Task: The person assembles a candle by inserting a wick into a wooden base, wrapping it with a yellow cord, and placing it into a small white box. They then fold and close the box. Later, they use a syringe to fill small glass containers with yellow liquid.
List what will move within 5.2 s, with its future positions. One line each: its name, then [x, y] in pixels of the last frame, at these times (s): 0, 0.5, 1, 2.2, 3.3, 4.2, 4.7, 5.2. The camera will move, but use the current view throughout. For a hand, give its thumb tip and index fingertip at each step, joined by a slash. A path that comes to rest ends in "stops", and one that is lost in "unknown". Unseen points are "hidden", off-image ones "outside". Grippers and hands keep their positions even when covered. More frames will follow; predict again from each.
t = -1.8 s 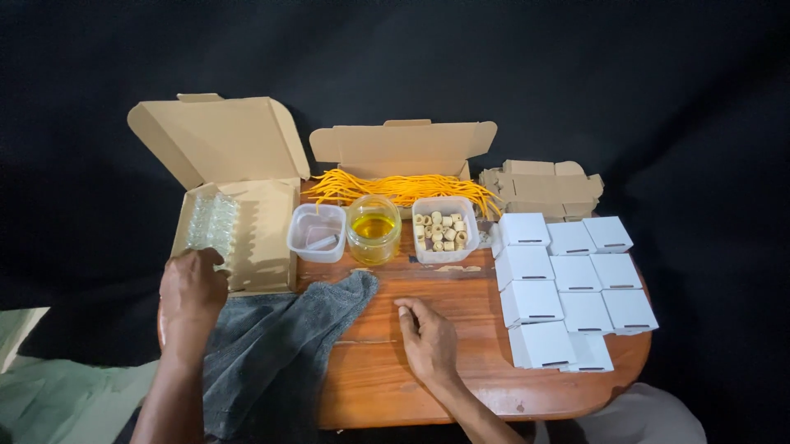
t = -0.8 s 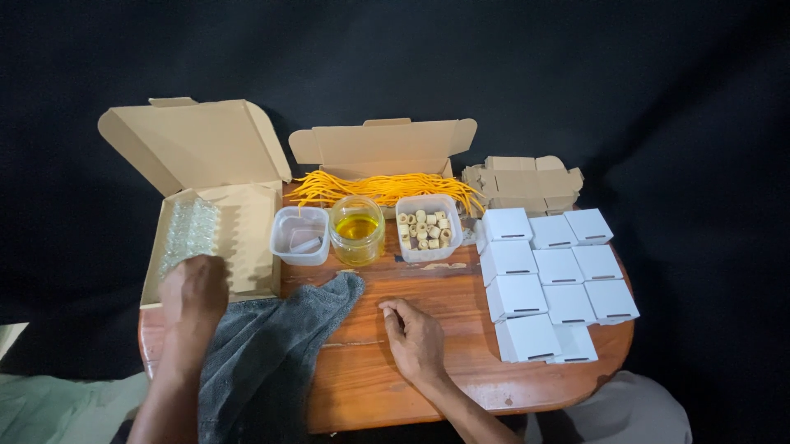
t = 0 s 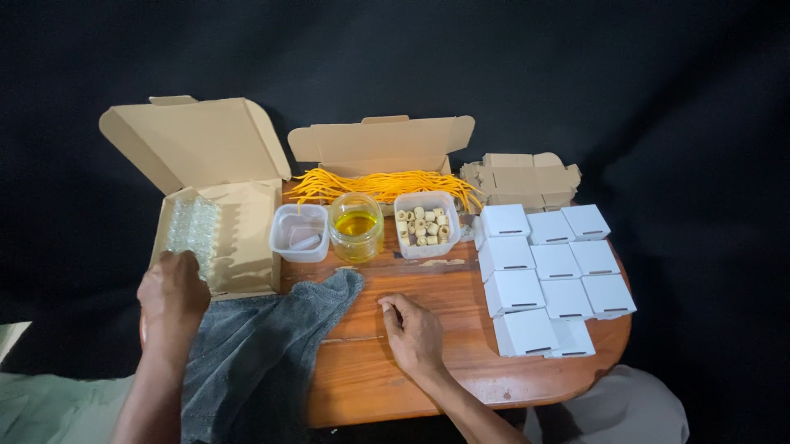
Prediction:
small clear glass bottle: hidden hidden [174, 278] [387, 305] stops
left hand: [182, 281]/[189, 275] [185, 286]/[182, 283] [160, 308]/[168, 297] [391, 308]/[391, 298] [395, 311]/[396, 290] [396, 311]/[395, 291] [396, 310]/[395, 290] [397, 310]/[394, 297]
right hand: [386, 308]/[379, 303] [387, 307]/[379, 304] [386, 306]/[380, 307] [405, 303]/[402, 287] [425, 225]/[424, 223] [428, 222]/[421, 219] [425, 202]/[406, 197] [330, 209]/[308, 209]

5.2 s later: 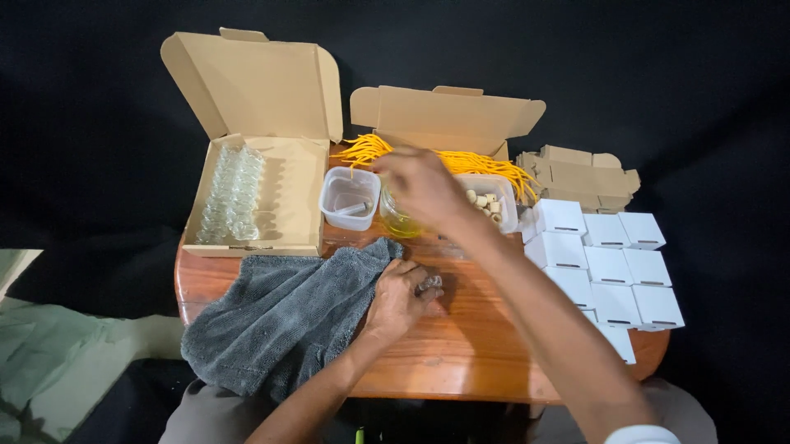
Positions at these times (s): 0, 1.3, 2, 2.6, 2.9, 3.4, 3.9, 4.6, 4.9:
plastic syringe: [352, 208] [390, 173] [403, 164] [407, 176] [412, 179] hidden hidden hidden hidden
left hand: [434, 293]/[432, 279] [376, 225]/[383, 216] [408, 181]/[402, 170] [402, 185]/[401, 166] [414, 186]/[412, 178] [404, 185]/[391, 171] [404, 183]/[392, 172] [403, 185]/[397, 183] [407, 185]/[399, 187]
right hand: [393, 178]/[369, 175] [401, 161]/[406, 169] [410, 174]/[412, 152] [434, 176]/[426, 170] [429, 184]/[422, 178] [428, 183]/[418, 186] stops

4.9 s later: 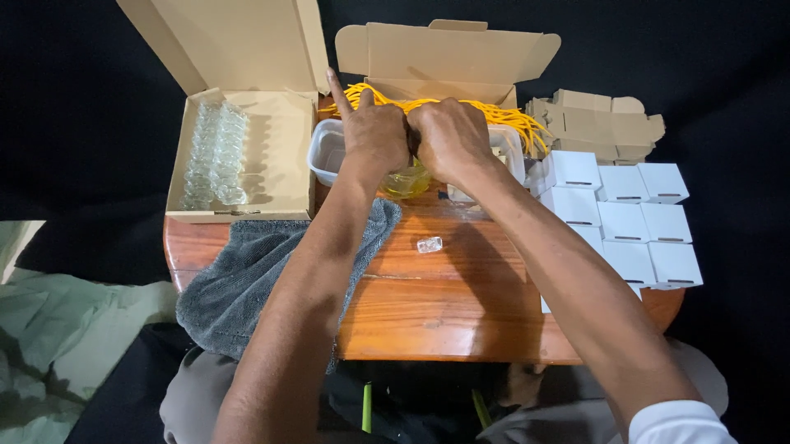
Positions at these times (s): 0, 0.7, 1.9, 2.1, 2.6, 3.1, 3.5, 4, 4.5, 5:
small clear glass bottle: [430, 245] [430, 245] [430, 245] [430, 245] [429, 244] [461, 281] [466, 286] stops
plastic syringe: hidden [419, 144] [442, 121] [439, 125] [495, 165] [514, 252] [514, 252] [511, 255] stops
left hand: [402, 140]/[394, 143] [404, 149]/[393, 149] [401, 145]/[397, 127] [410, 214]/[404, 200] [430, 250]/[431, 237] [468, 291]/[465, 271] [475, 294]/[471, 276] stops
right hand: [428, 142]/[417, 143] [438, 124]/[429, 128] [436, 121]/[472, 65] [435, 132]/[462, 72] [495, 158]/[543, 113] [515, 250]/[564, 203] [509, 256]/[559, 211] [508, 259]/[554, 212] [504, 264]/[545, 215] [504, 261]/[543, 215]

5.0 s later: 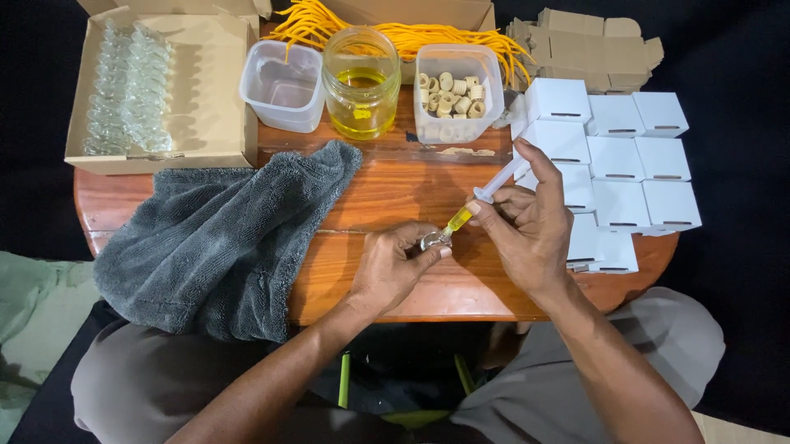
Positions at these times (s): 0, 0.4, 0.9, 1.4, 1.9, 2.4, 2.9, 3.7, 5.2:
right hand: [476, 204]/[520, 144] [475, 204]/[519, 144] [476, 205]/[517, 144] [477, 205]/[515, 147] [477, 205]/[515, 149] [476, 206]/[511, 150] [477, 207]/[509, 153] [474, 206]/[505, 155] [473, 206]/[499, 158]

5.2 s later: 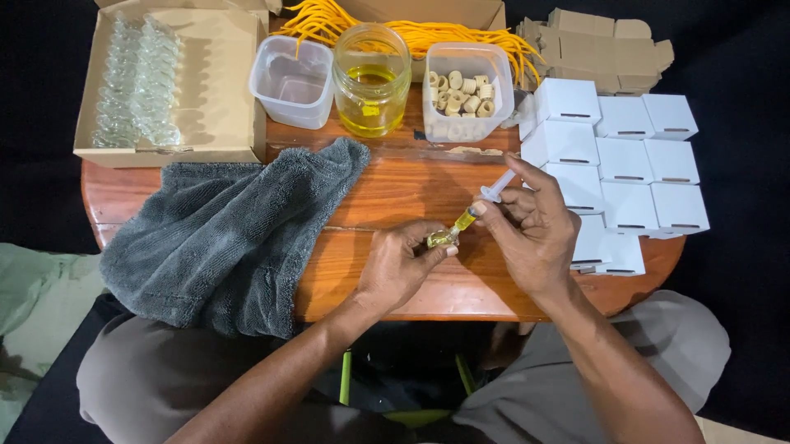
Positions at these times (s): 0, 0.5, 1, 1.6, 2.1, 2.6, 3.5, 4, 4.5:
right hand: [482, 206]/[510, 158] [481, 204]/[507, 160] [484, 206]/[507, 160] [481, 204]/[502, 161] [482, 204]/[502, 162] [481, 204]/[499, 166] stops

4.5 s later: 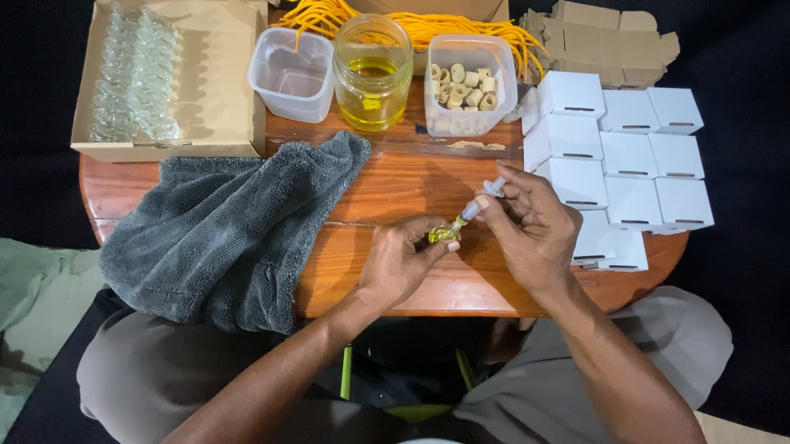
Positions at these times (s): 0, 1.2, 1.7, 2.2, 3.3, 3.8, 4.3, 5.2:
small clear glass bottle: [443, 233] [433, 226] [427, 208] stops
plastic syringe: [480, 201] [481, 205] [482, 161] [383, 23] hidden hidden hidden [390, 34]
left hand: [452, 246]/[449, 227] [445, 233]/[437, 212] [435, 232]/[425, 198] [364, 62]/[374, 34] [355, 61]/[357, 66] [356, 56]/[355, 65] [355, 61]/[355, 65] [384, 42]/[385, 38]
right hand: [486, 200]/[501, 167] [488, 207]/[503, 181] [489, 155]/[507, 132] [379, 34]/[391, 18] [399, 47]/[385, 47] [414, 60]/[392, 66] [400, 48]/[388, 60] outside/[418, 5]

